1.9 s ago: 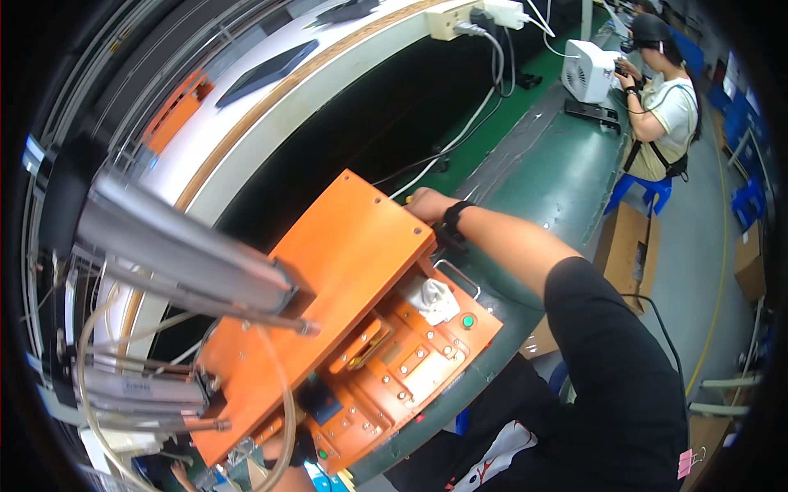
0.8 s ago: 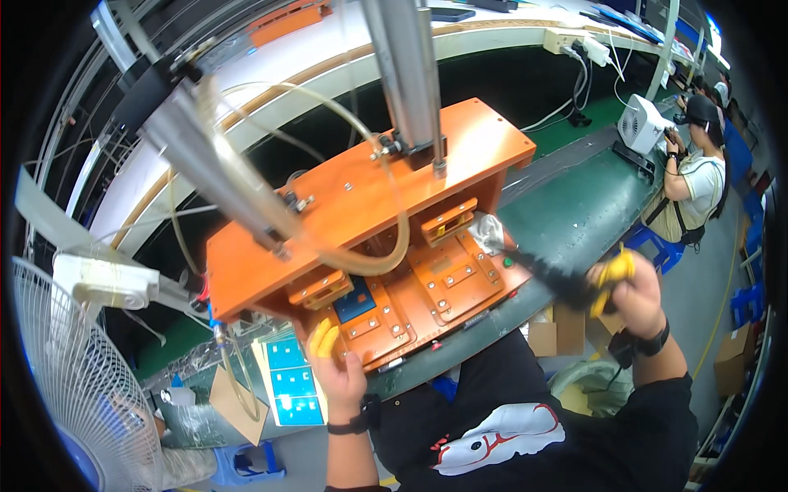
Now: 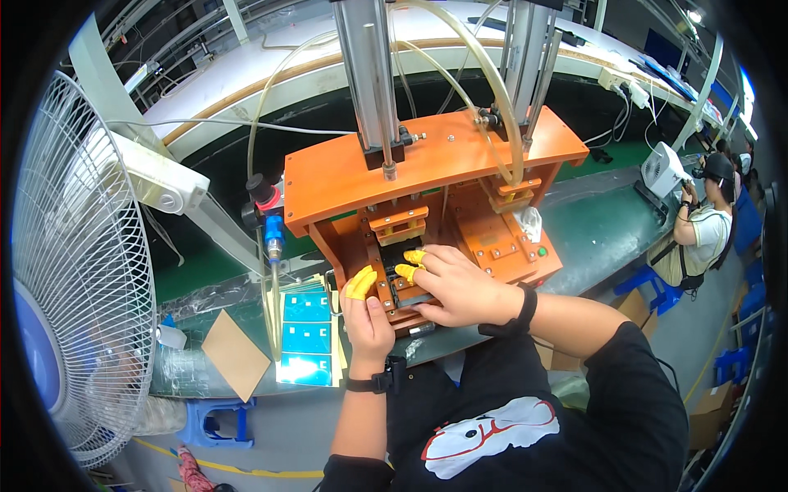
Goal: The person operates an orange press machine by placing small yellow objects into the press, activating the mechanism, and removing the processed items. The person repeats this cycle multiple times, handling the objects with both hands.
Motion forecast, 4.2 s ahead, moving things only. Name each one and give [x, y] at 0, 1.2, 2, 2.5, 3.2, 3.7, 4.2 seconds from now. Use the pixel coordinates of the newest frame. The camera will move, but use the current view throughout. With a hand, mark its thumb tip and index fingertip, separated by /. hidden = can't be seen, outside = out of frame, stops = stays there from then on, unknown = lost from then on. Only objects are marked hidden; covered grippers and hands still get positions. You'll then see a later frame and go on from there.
black plastic phone frame: [404, 268] [406, 278] [406, 278] [426, 266] [567, 212] hidden hidden
blue adhesive film: [304, 368] [310, 371] [266, 391] [405, 360] [379, 259] [404, 246] [411, 245]
left hand: [374, 296]/[374, 276] [340, 385]/[325, 370] [245, 396]/[241, 386] [359, 351]/[359, 334] [330, 246]/[327, 235] [384, 230]/[378, 219] [369, 307]/[363, 291]
right hand: [418, 306]/[413, 277] [358, 388]/[346, 361] [412, 339]/[403, 319] [458, 287]/[459, 277] [596, 238]/[590, 236] [519, 179]/[514, 183] [562, 243]/[555, 245]

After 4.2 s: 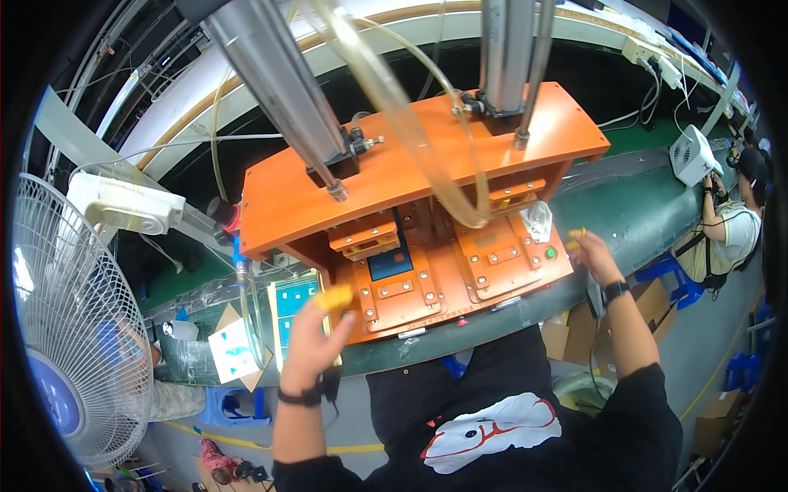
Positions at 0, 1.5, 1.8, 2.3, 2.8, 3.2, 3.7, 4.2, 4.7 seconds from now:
black plastic phone frame: hidden [227, 338] [316, 419] [383, 332] [394, 277] [398, 287] stops
left hand: [352, 316]/[347, 299] [225, 357]/[224, 355] [318, 452]/[318, 445] [372, 400]/[388, 391] [384, 319]/[384, 286] [395, 346]/[373, 288] [367, 351]/[343, 328] [324, 367]/[312, 354] [341, 370]/[328, 359]
right hand: [577, 235]/[571, 235] [560, 271]/[564, 278] [557, 270]/[562, 274] [555, 273]/[558, 276] [534, 190]/[535, 178] [490, 167]/[487, 159] [573, 151]/[566, 151] [615, 239]/[599, 257] [455, 377]/[451, 368]

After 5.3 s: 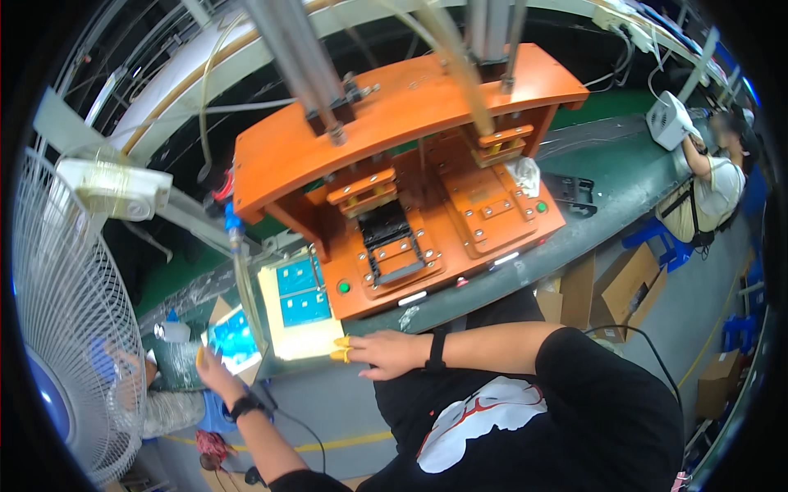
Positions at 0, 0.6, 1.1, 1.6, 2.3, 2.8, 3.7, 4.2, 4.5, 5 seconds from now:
black plastic phone frame: [390, 241] [385, 233] [589, 183] hidden hidden hidden hidden hidden hidden hidden
black plastic phone frame: hidden hidden hidden hidden hidden [556, 240] [378, 248] [382, 240] [379, 242] [388, 247]
blue adhesive film: [230, 335] [388, 353] [362, 230] [357, 240] [384, 239] [375, 224] hidden hidden hidden hidden
left hand: [205, 348]/[205, 346] [343, 329]/[340, 307] [330, 212]/[324, 202] [327, 225]/[320, 211] [357, 253]/[356, 245] [348, 301]/[337, 279] [344, 345]/[335, 325] [344, 341]/[335, 324] [353, 337]/[340, 318] [371, 320]/[352, 294]
right hand: [364, 374]/[353, 359] [423, 264]/[436, 256] [633, 211]/[626, 208] [522, 127]/[516, 137] [524, 121]/[524, 117] [621, 271]/[604, 258] [407, 300]/[403, 290] [396, 288]/[386, 255] [399, 295]/[394, 266] [407, 384]/[407, 372]

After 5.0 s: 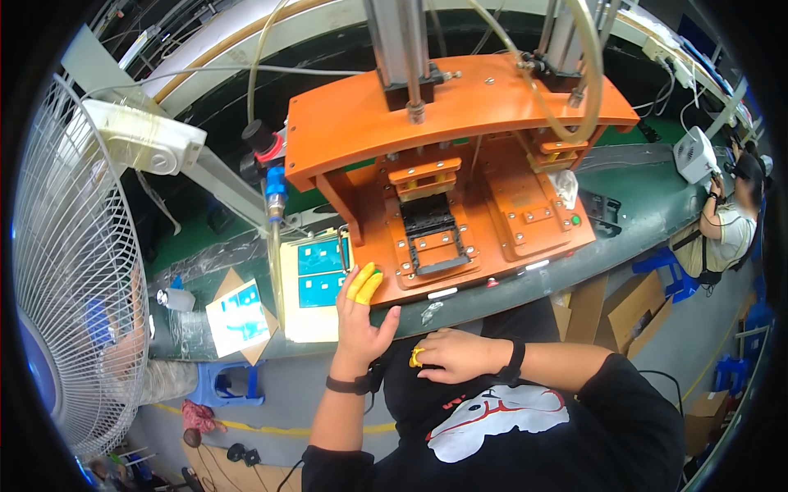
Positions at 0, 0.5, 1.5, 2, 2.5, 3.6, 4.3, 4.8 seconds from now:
black plastic phone frame: [433, 234] [433, 234] [433, 234] [433, 234] [426, 225] [606, 186] hidden hidden
blue adhesive film: [320, 290] [320, 286] [310, 288] [251, 321] [422, 331] [404, 217] [430, 208] [430, 208]
left hand: [400, 307]/[385, 278] [356, 310]/[339, 288] [301, 283]/[292, 280] [225, 335]/[224, 329] [373, 289]/[373, 270] [356, 207]/[352, 188] [363, 261]/[351, 235] [380, 275]/[371, 250]
right hand: [423, 377]/[424, 365] [381, 362]/[370, 346] [379, 362]/[364, 346] [405, 360]/[394, 343] [440, 274]/[450, 268] [634, 219]/[628, 216] [597, 143]/[596, 137] [642, 169]/[630, 167]

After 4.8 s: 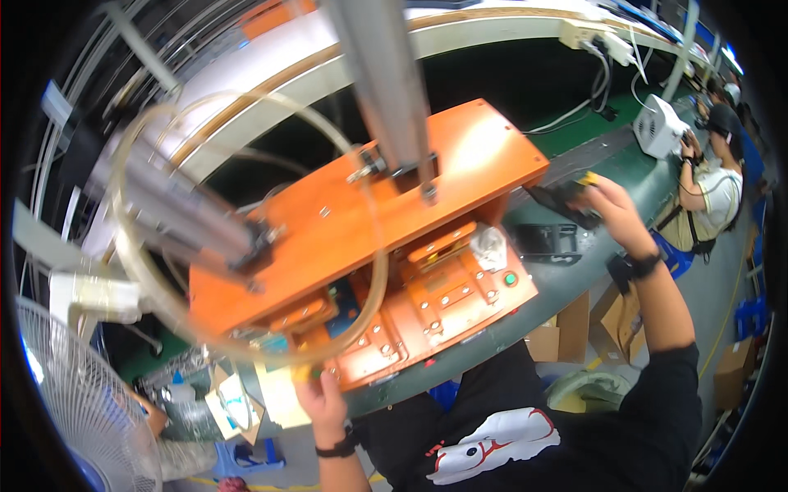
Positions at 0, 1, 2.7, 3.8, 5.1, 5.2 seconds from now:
black plastic phone frame: [564, 200] [341, 336] [347, 347] [347, 347] [342, 328] [340, 340]
blue adhesive film: [279, 352] [279, 352] [273, 355] [362, 419] [368, 418] [355, 405]
yellow backing sheet: [286, 394] [286, 394] [279, 378] [408, 406] hidden hidden
left hand: [323, 371]/[311, 351] [338, 358]/[322, 337] [289, 401]/[290, 398] [335, 431]/[331, 415] [334, 408]/[332, 394] [318, 395]/[317, 380]
right hand: [588, 190]/[575, 190] [358, 374]/[350, 349] [374, 436]/[374, 423] [427, 406]/[436, 399] [368, 368]/[372, 361] [369, 365]/[374, 359]

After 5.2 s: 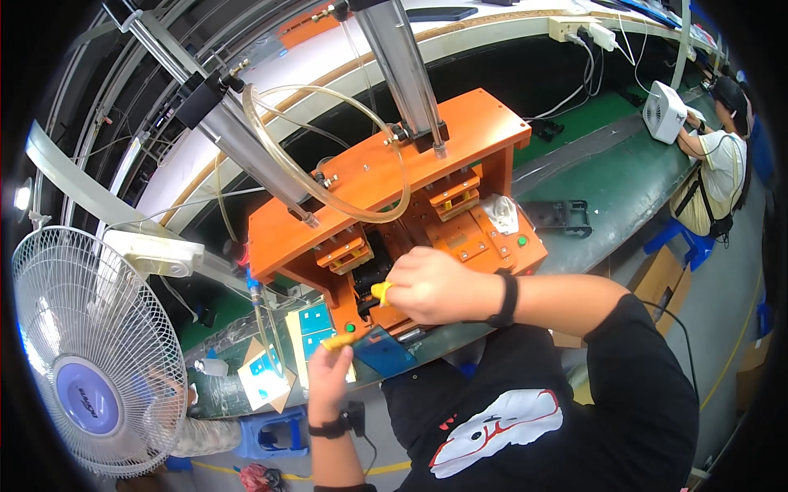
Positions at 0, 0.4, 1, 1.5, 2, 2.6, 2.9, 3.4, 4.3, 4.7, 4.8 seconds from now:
black plastic phone frame: [373, 280] [549, 247] [543, 173] hidden hidden hidden hidden hidden hidden hidden hidden
black plastic phone frame: hidden hidden hidden hidden hidden [605, 245] [437, 319] [385, 286] [396, 293] stops
blue adhesive film: hidden [532, 248] [528, 171] hidden hidden hidden hidden hidden hidden hidden hidden
blue adhesive film: [383, 353] [381, 286] [374, 280] [378, 260] [374, 274] [374, 274] [374, 274] hidden hidden hidden hidden
left hand: [349, 349]/[350, 335] [357, 264]/[352, 254] [350, 263]/[339, 255] [382, 283]/[375, 295] [379, 344]/[363, 328] [358, 316]/[349, 300] [357, 315]/[349, 300] [360, 316]/[349, 301] [358, 357]/[344, 343] [363, 380]/[348, 366] [363, 380]/[350, 367]
right hand: [397, 305]/[401, 299] [619, 234]/[608, 232] [575, 183]/[569, 184] [493, 174]/[494, 171] [543, 150]/[541, 143] [628, 236]/[616, 231] [492, 370]/[472, 360] [392, 322]/[383, 306] [405, 398]/[402, 385] [378, 392]/[365, 375] [378, 389]/[367, 373]

